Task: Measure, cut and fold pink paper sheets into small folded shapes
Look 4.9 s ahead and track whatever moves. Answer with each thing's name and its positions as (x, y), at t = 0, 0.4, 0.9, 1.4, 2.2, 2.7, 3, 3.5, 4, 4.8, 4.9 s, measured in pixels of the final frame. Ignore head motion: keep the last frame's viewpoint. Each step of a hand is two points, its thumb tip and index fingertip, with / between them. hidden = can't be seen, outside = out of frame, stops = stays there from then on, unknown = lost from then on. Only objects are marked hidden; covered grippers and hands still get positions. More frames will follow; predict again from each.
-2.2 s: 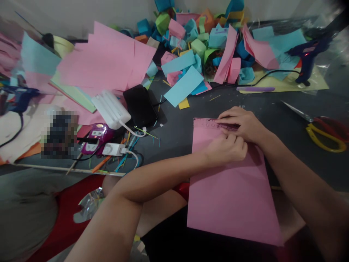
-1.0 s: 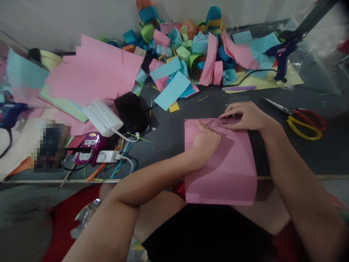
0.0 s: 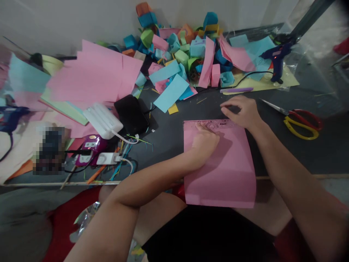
purple pen: (238, 90) (225, 92) (225, 94) (248, 116) (232, 103) (235, 108) (234, 110) (232, 109) (237, 103) stops
small translucent purple pen cap: (223, 91) (222, 93) (218, 93) (211, 93) stops
left hand: (209, 132)/(206, 125) (209, 134)/(211, 127) (207, 133)/(210, 125) (209, 136)/(213, 128) (209, 135)/(212, 126) (207, 131)/(206, 124) stops
right hand: (223, 108)/(221, 108) (222, 91)/(222, 91) (215, 95)/(216, 94) (228, 95)/(225, 101) (224, 109)/(220, 100) (216, 104)/(225, 110) (214, 106)/(224, 111) (215, 103)/(221, 110) (213, 109)/(223, 111) (219, 108)/(228, 111) (219, 110)/(228, 112)

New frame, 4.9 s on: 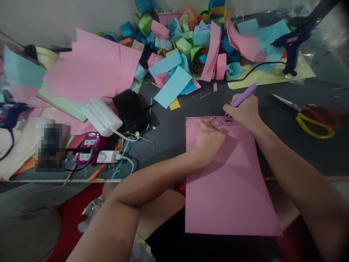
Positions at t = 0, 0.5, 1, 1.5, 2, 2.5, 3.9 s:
pink paper sheet: (226, 173) (226, 173) (226, 173) (226, 173) (226, 173) (226, 173) (236, 165)
purple pen: (242, 98) (241, 98) (241, 97) (241, 97) (241, 97) (241, 97) (261, 90)
left hand: (208, 130)/(211, 121) (210, 130)/(209, 120) (214, 129)/(211, 121) (212, 129)/(210, 121) (213, 129)/(210, 121) (211, 130)/(209, 122) (219, 125)/(213, 126)
right hand: (223, 105)/(234, 108) (224, 107)/(231, 109) (224, 107)/(231, 109) (225, 107)/(232, 108) (224, 107)/(232, 108) (225, 106)/(232, 108) (235, 85)/(246, 95)

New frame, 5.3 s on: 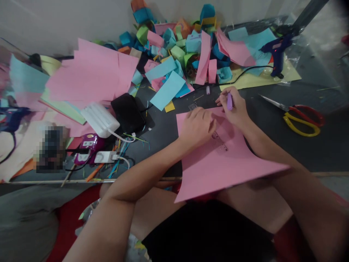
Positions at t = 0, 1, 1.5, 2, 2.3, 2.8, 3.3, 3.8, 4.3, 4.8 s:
pink paper sheet: (219, 152) (217, 152) (216, 151) (224, 151) (228, 146) (223, 130) (231, 134) (226, 133) stops
clear patterned ruler: (209, 129) (215, 138) (215, 139) (213, 130) (217, 126) (209, 123) (211, 129) (212, 129) (210, 131) (210, 133)
purple pen: (230, 101) (226, 103) (227, 104) (224, 142) (226, 132) (225, 124) (240, 134) stops
left hand: (214, 122)/(210, 118) (215, 140)/(210, 114) (216, 139)/(210, 114) (213, 129)/(203, 130) (208, 124)/(206, 123) (235, 160)/(229, 159) (240, 158)/(240, 158) (198, 132)/(193, 131) (194, 136)/(190, 130) (196, 138)/(189, 136)
right hand: (218, 95)/(221, 96) (216, 99)/(218, 98) (217, 99)/(219, 98) (220, 144)/(227, 124) (221, 139)/(220, 117) (217, 123)/(211, 116) (220, 130)/(233, 130) (221, 132)/(234, 130) (220, 134)/(233, 131) (220, 137)/(231, 132)

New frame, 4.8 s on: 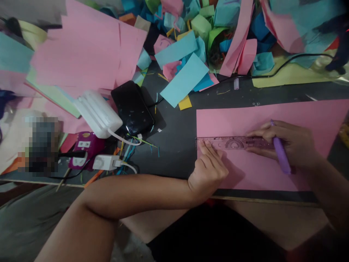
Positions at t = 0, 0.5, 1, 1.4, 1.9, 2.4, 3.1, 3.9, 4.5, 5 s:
purple pen: (280, 151) (281, 150) (281, 147) (281, 147) (280, 146) (277, 143) (285, 142) (278, 117) stops
right hand: (248, 149)/(266, 144) (250, 147)/(272, 144) (250, 146)/(273, 143) (250, 146)/(272, 142) (248, 147)/(271, 141) (249, 148)/(270, 139) (255, 145)/(268, 134) (242, 123)/(259, 130) (242, 123)/(253, 128) (241, 124)/(258, 131)

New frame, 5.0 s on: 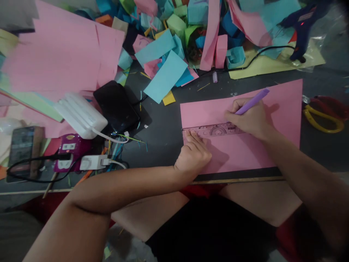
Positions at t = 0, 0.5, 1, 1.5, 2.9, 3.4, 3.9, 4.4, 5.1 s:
purple pen: (251, 103) (251, 102) (254, 100) (259, 94) (269, 92) (268, 91) (269, 92) (264, 95) (252, 86)
right hand: (222, 113)/(236, 118) (221, 112)/(229, 114) (225, 113)/(236, 115) (222, 100)/(242, 107) (231, 94)/(243, 101) (230, 95)/(244, 103) (230, 95)/(244, 103) (232, 97)/(238, 98) (237, 87)/(254, 90)

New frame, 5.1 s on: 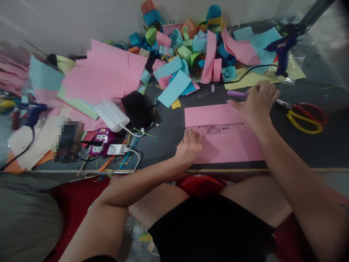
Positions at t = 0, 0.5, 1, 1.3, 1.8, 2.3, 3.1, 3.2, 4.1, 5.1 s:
right hand: (230, 96)/(244, 98) (215, 131)/(218, 126) (214, 131)/(215, 127) (214, 131)/(216, 127) (219, 131)/(223, 121) (224, 129)/(226, 120) (224, 129)/(227, 125) stops

